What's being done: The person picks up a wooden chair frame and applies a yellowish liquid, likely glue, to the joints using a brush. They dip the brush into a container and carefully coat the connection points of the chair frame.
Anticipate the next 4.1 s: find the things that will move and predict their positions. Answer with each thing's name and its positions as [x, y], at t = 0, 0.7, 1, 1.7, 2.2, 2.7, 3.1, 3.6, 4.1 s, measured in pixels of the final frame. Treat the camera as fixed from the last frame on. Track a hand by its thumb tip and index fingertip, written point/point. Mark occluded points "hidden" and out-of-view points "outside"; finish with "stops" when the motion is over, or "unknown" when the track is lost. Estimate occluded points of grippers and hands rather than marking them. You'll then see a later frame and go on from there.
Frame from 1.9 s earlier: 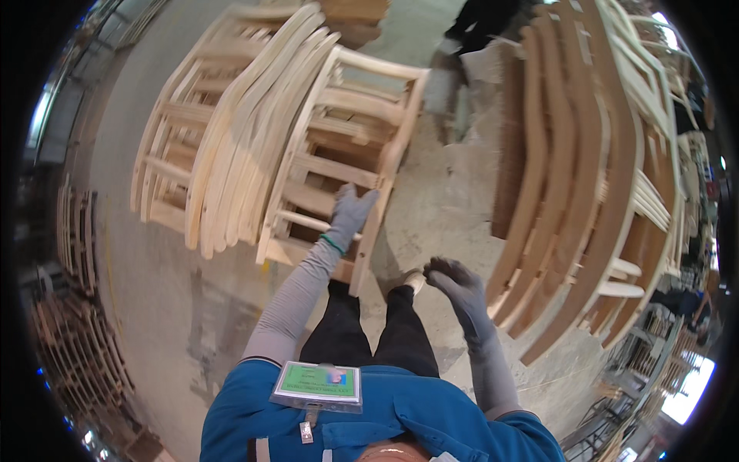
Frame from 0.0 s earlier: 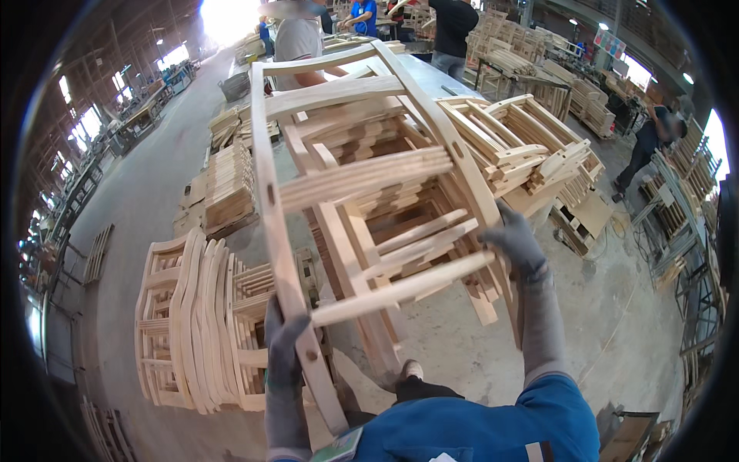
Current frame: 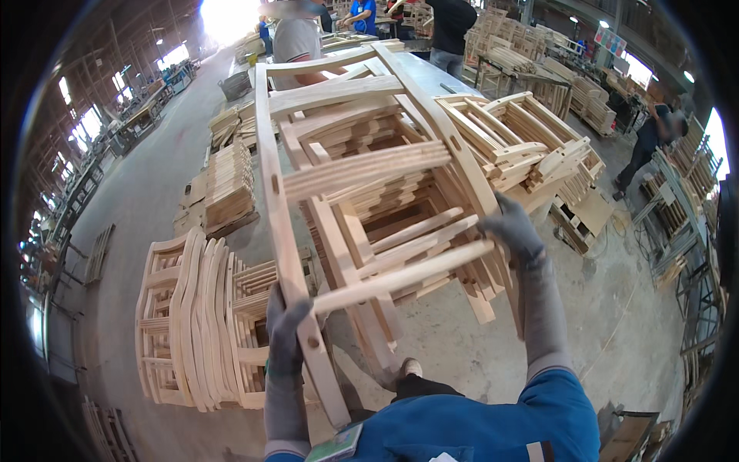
wooden chair back frame: [367, 173] [407, 168] [407, 159] [398, 165] stops
white glue cup with metal base: hidden hidden [446, 162] [446, 162] [446, 162] [446, 162] [447, 165] [426, 186] [440, 217]
thin wooden glue brush: hidden hidden hidden [533, 170] [453, 183] [474, 143] [525, 120] [559, 132] [595, 161]
left hand: [302, 310]/[298, 290] [405, 313]/[347, 291] [381, 311]/[339, 291] [549, 202]/[538, 185] [467, 196]/[442, 195] [473, 146]/[475, 153] [450, 132]/[446, 132] [430, 161]/[425, 161] [450, 203]/[441, 203]
right hand: [482, 227]/[481, 202] [513, 254]/[523, 230] [511, 252]/[516, 228] [595, 264]/[591, 258] [586, 198]/[582, 191] [524, 138]/[516, 124] [516, 128]/[513, 121] [550, 142]/[548, 133] [584, 165]/[582, 157]

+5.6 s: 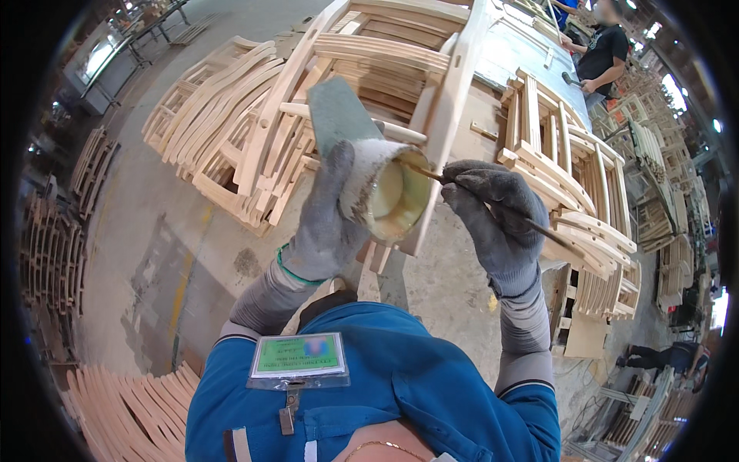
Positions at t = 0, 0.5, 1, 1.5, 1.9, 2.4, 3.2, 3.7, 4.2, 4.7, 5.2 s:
white glue cup with metal base: [381, 188] [346, 148] [348, 147] [319, 163] [307, 161] [310, 162] [269, 154] [249, 168] [226, 187] [222, 186] [250, 158]
thin wooden glue brush: [491, 208] [366, 190] [367, 209] [476, 167] [472, 164] [468, 168] [261, 167] [286, 109] [269, 91] [262, 96] [277, 89]
left hand: [327, 143]/[380, 132] [269, 111]/[314, 100] [274, 113]/[317, 102] [268, 131]/[298, 124] [258, 131]/[286, 125] [260, 130]/[288, 121] [211, 140]/[235, 117] [242, 170]/[198, 156] [211, 182]/[182, 173] [180, 186]/[180, 169] [234, 158]/[207, 136]
right hand: [450, 196]/[464, 186] [386, 222]/[397, 203] [381, 217]/[392, 210] [463, 158]/[469, 163] [452, 153]/[457, 165] [453, 156]/[457, 168] [278, 188]/[280, 173] [283, 99]/[289, 99] [253, 105]/[258, 103] [245, 116]/[252, 111] [261, 98]/[262, 85]

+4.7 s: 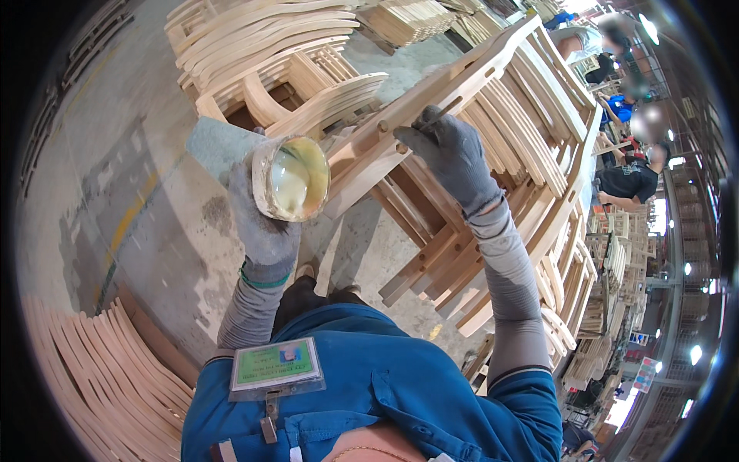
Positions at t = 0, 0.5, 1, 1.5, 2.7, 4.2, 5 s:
white glue cup with metal base: [286, 177] [364, 167] [538, 212] [558, 216] [460, 108] [485, 130] [439, 93]
thin wooden glue brush: [434, 122] [531, 208] [551, 312] [563, 298] [601, 188] [539, 213] [541, 136]
left hand: [258, 185]/[257, 147] [375, 195]/[343, 132] [526, 186]/[542, 166] [549, 172]/[562, 184] [452, 88]/[450, 76] [460, 80]/[491, 96] [445, 125]/[415, 60]
right hand: [406, 137]/[408, 130] [515, 209]/[524, 194] [541, 312]/[552, 303] [560, 299]/[569, 298] [591, 180]/[595, 188] [520, 197]/[532, 190] [554, 139]/[548, 137]

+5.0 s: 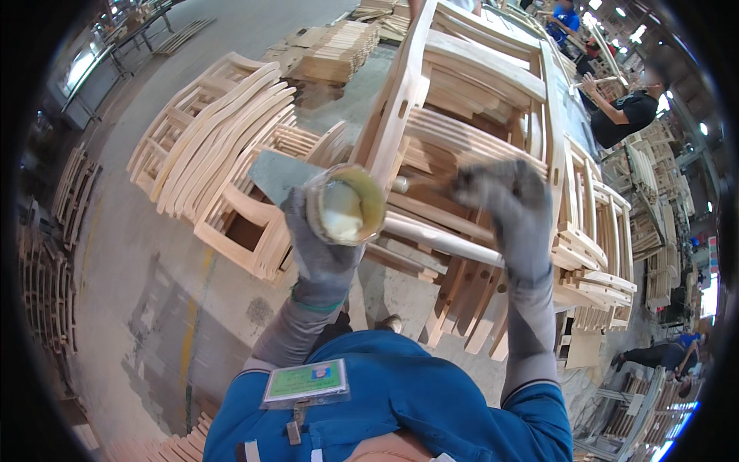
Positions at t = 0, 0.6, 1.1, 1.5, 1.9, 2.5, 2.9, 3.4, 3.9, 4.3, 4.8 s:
white glue cup with metal base: [343, 204] [291, 206] [292, 206] [281, 213] [268, 213] [290, 255] [456, 345] [453, 345] [496, 335] [582, 343] [622, 338]
thin wooden glue brush: [468, 185] [439, 72] [442, 74] [449, 77] [454, 84] [503, 205] [536, 407] [496, 437] [547, 399] [601, 392] [624, 376]
left hand: [367, 229]/[303, 190] [243, 206]/[269, 185] [248, 210]/[266, 191] [265, 219]/[248, 197] [241, 219]/[235, 196] [258, 270]/[258, 225] [424, 326]/[458, 303] [421, 356]/[428, 306] [473, 321]/[500, 305] [583, 327]/[592, 320] [624, 333]/[624, 317]
right hand: [482, 183]/[478, 176] [425, 72]/[427, 76] [425, 85]/[427, 81] [434, 84]/[434, 82] [426, 86]/[433, 95] [484, 199]/[488, 186] [520, 400]/[535, 394] [481, 447]/[499, 441] [537, 402]/[552, 396] [596, 393]/[604, 387] [618, 372]/[625, 368]

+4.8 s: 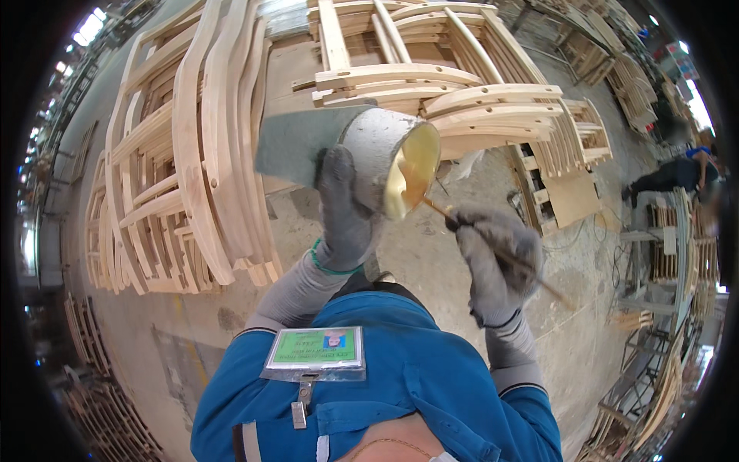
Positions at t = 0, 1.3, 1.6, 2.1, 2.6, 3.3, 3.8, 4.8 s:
white glue cup with metal base: [387, 162] [320, 48] [316, 48] [322, 42] [348, 17] [334, 9] [309, 26] [303, 20]
thin wooden glue brush: [491, 247] [463, 54] [459, 54] [461, 52] [417, 3] [388, 6] outside outside
left hand: [330, 156]/[362, 120] [291, 39]/[309, 37] [285, 41]/[299, 39] [290, 35]/[307, 33] [316, 10]/[340, 11] [306, 10]/[321, 10] [284, 24]/[295, 24] [277, 20]/[291, 16]
right hand: [455, 241]/[477, 226] [455, 52]/[459, 57] [446, 53]/[452, 58] [448, 51]/[452, 57] [409, 8]/outside [386, 12]/[390, 5] outside outside

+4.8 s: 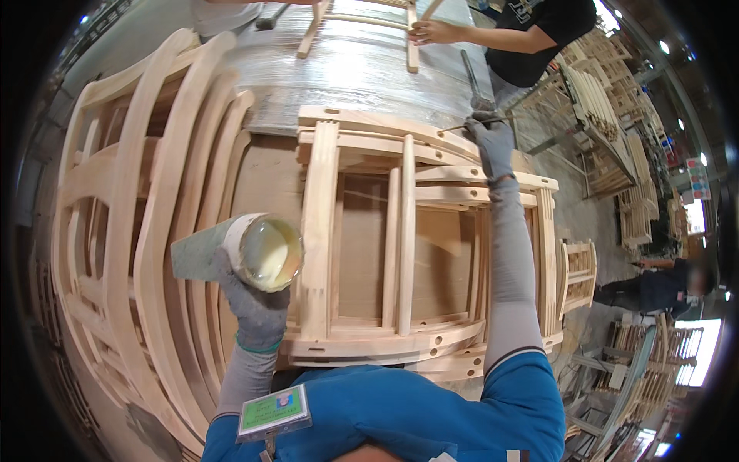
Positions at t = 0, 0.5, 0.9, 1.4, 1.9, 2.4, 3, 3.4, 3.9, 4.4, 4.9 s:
white glue cup with metal base: [263, 252] [256, 338] [233, 335] [226, 281] [216, 251] [221, 248] [220, 248] [220, 248] [225, 230] [219, 240] [217, 238]
thin wooden glue brush: [479, 124] [397, 360] [347, 417] [341, 353] [373, 89] [363, 88] [341, 79] [345, 81] [351, 112] [303, 298] [380, 101]
left hand: [217, 258]/[245, 226] [193, 346]/[232, 297] [174, 357]/[195, 288] [189, 315]/[204, 257] [200, 271]/[187, 245] [189, 261]/[201, 236] unknown
right hand: [471, 118]/[471, 117] [347, 349]/[361, 340] [368, 432]/[372, 443] [357, 359]/[363, 353] [367, 77]/[371, 84] [350, 80]/[356, 88] [323, 84]/[339, 87] [326, 84]/[342, 88] [356, 105]/[349, 104] [295, 312]/[295, 295] [378, 86]/[381, 95]

